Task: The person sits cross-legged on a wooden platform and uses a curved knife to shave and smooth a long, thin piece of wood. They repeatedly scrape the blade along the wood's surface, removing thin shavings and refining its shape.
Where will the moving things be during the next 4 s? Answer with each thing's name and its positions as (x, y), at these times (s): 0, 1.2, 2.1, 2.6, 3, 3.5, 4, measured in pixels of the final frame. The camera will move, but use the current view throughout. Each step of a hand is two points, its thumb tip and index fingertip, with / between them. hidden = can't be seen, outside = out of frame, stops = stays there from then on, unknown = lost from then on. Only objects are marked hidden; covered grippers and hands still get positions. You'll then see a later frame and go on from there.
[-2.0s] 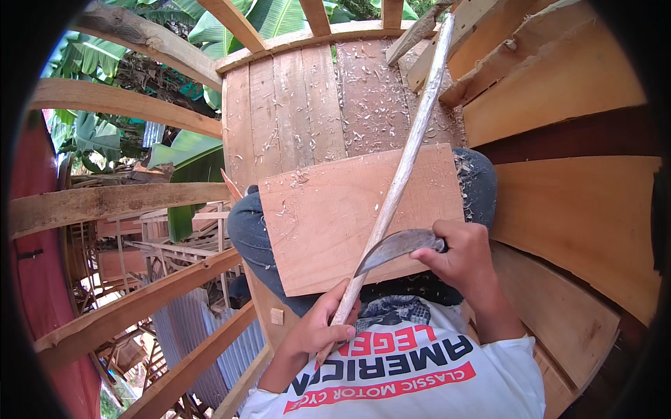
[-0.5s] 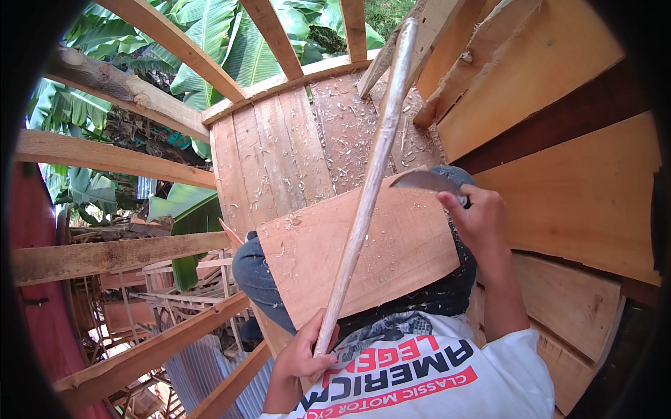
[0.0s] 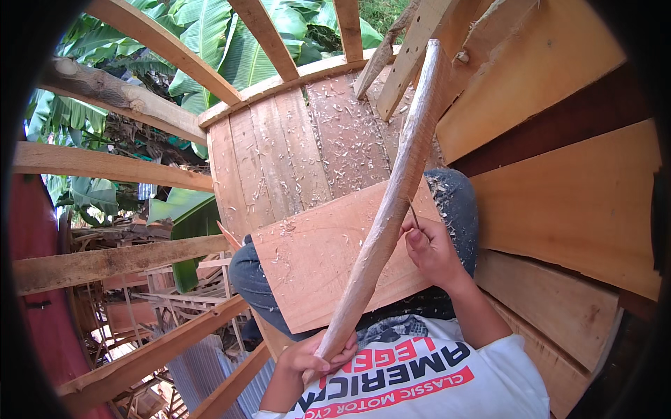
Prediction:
long thin piece of wood: (395, 207) (392, 201) (370, 190) (349, 197) (401, 206) (359, 199) (346, 196)
curved knife: (414, 217) (404, 224) (383, 251) (369, 265) (451, 153) (370, 253) (361, 262)
left hand: (326, 366)/(347, 349) (377, 343)/(375, 312) (360, 333)/(350, 304) (353, 346)/(348, 317) (361, 368)/(364, 336) (353, 358)/(355, 324) (340, 352)/(351, 318)
right hand: (403, 233)/(402, 242) (402, 241)/(445, 228) (381, 266)/(428, 244) (370, 280)/(407, 261) (445, 167)/(464, 189) (371, 261)/(409, 243) (364, 275)/(396, 263)

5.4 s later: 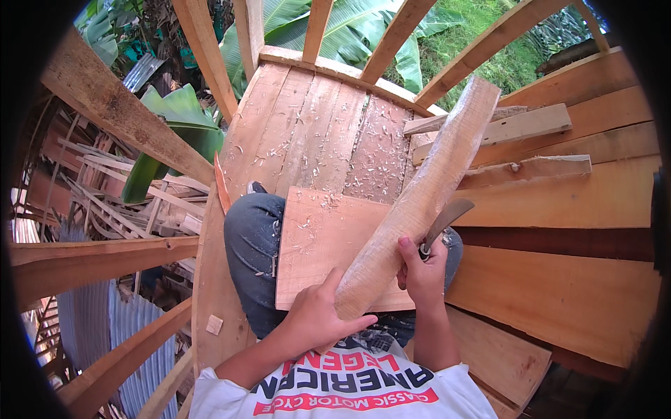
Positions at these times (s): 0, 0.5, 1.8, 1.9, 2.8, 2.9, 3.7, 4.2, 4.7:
long thin piece of wood: (417, 209) (424, 205) (393, 198) (386, 200) (425, 195) (417, 199) (422, 202) (436, 201) (445, 202)
curved knife: (442, 222) (416, 255) (406, 249) (451, 208) (434, 230) (431, 227) (444, 236) (435, 258) (417, 265)
left hand: (370, 318)/(347, 279) (363, 318)/(340, 286) (353, 330)/(328, 297) (342, 340)/(319, 304) (381, 281)/(399, 284) (383, 286)/(399, 289) (398, 327)/(398, 288) (406, 310)/(377, 273) (406, 321)/(385, 279)
right hand: (403, 237)/(400, 242) (413, 263)/(440, 266) (407, 257)/(433, 260) (447, 219)/(450, 241) (408, 251)/(390, 241) (397, 249)/(387, 239) (419, 257)/(406, 250) (413, 262)/(409, 266) (413, 277)/(432, 265)

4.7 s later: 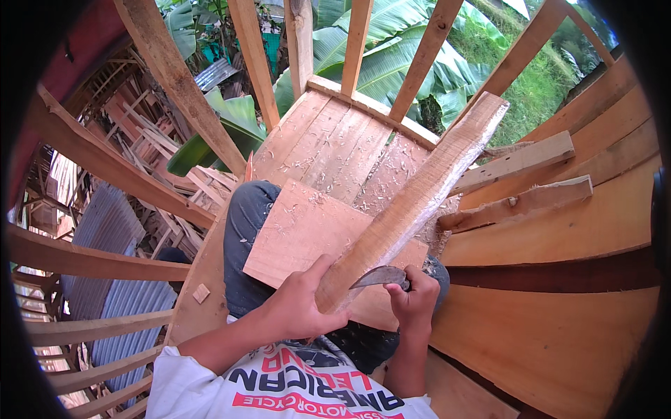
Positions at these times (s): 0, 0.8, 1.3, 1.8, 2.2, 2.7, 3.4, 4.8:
long thin piece of wood: (411, 207) (378, 195) (391, 203) (388, 234) (395, 230) (393, 227) (385, 218) (379, 224)
curved knife: (385, 275) (386, 249) (371, 270) (468, 255) (434, 257) (373, 278) (373, 275) (370, 285)
left hand: (347, 316)/(340, 270) (322, 310)/(318, 263) (320, 306)/(325, 265) (321, 326)/(334, 295) (323, 330)/(338, 302) (328, 322)/(334, 286) (321, 316)/(322, 277) (311, 317)/(322, 283)
right hand: (374, 283)/(404, 284) (376, 250)/(412, 259) (361, 273)/(386, 287) (458, 257)/(457, 286) (416, 257)/(427, 281) (366, 280)/(404, 290) (362, 280)/(400, 287) (364, 286)/(390, 301)

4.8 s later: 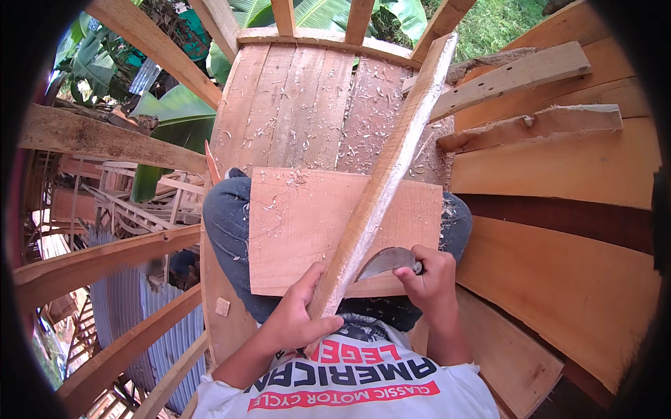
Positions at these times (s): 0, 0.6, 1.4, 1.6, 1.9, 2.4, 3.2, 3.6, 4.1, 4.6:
long thin piece of wood: (384, 185) (405, 200) (405, 203) (355, 175) (384, 177) (381, 181) (393, 179) (407, 187) (416, 188) (422, 196)
curved knife: (393, 259) (491, 177) (510, 171) (402, 210) (380, 245) (382, 241) (380, 238) (384, 252) (393, 246) (475, 203)
left hand: (343, 323)/(340, 274) (350, 340)/(341, 300) (341, 343)/(333, 305) (325, 317)/(323, 275) (338, 317)/(328, 265) (333, 321)/(328, 269) (337, 327)/(337, 278) (339, 332)/(344, 274) (340, 337)/(350, 278) (345, 340)/(354, 285)
right hand: (389, 268)/(418, 266) (471, 198)/(471, 224) (489, 186)/(490, 213) (412, 225)/(429, 237) (380, 257)/(407, 257) (391, 282)/(400, 267) (398, 293)/(393, 269) (408, 302)/(396, 274) (418, 301)/(406, 274) (453, 269)/(453, 245)

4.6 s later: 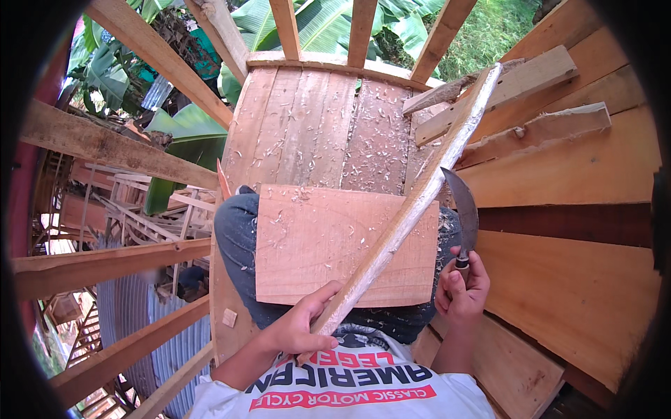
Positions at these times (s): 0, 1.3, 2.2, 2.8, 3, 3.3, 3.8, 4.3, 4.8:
long thin piece of wood: (415, 209) (402, 198) (400, 202) (396, 207) (403, 210) (404, 212) (401, 208) (393, 208) (389, 206)
curved knife: (467, 215) (383, 257) (376, 268) (386, 252) (488, 208) (392, 257) (513, 210) (375, 259) (371, 277)
left hand: (341, 343)/(353, 294) (328, 337)/(345, 290) (327, 337)/(345, 292) (329, 335)/(345, 293) (323, 343)/(350, 302) (330, 341)/(354, 300) (321, 342)/(348, 302) (321, 338)/(344, 301) (323, 337)/(343, 298)
right hand: (446, 278)/(446, 256) (405, 307)/(388, 292) (402, 308)/(389, 296) (411, 292)/(404, 278) (459, 265)/(461, 250) (411, 302)/(400, 288) (464, 267)/(467, 247) (403, 301)/(391, 286) (404, 309)/(394, 294)

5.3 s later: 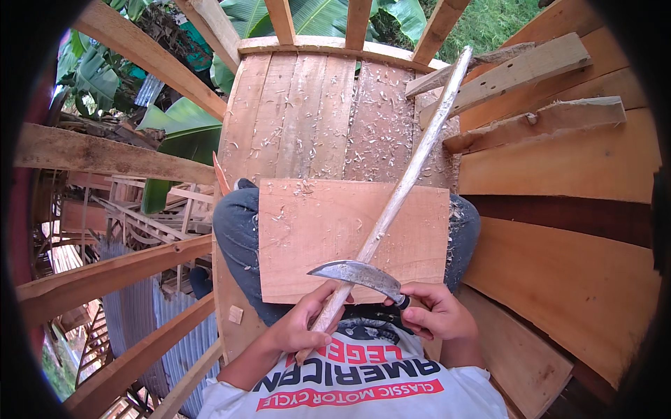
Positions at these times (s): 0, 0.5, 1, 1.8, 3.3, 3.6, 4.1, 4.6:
long thin piece of wood: (396, 200) (395, 203) (398, 201) (401, 206) (355, 227) (355, 226) (364, 230) (358, 224)
curved knife: (368, 275) (389, 249) (399, 244) (367, 273) (366, 278) (376, 264) (411, 228) (361, 268)
left hand: (332, 342)/(351, 299) (334, 339)/(351, 296) (338, 340)/(354, 297) (334, 344)/(353, 302) (314, 350)/(309, 305) (314, 349)/(310, 306) (317, 353)/(318, 315) (319, 346)/(313, 303)
right hand: (409, 303)/(393, 290) (416, 290)/(406, 273) (422, 290)/(412, 273) (423, 285)/(410, 271) (379, 285)/(410, 284) (385, 272)/(419, 271) (421, 240)/(447, 250) (373, 278)/(407, 280)

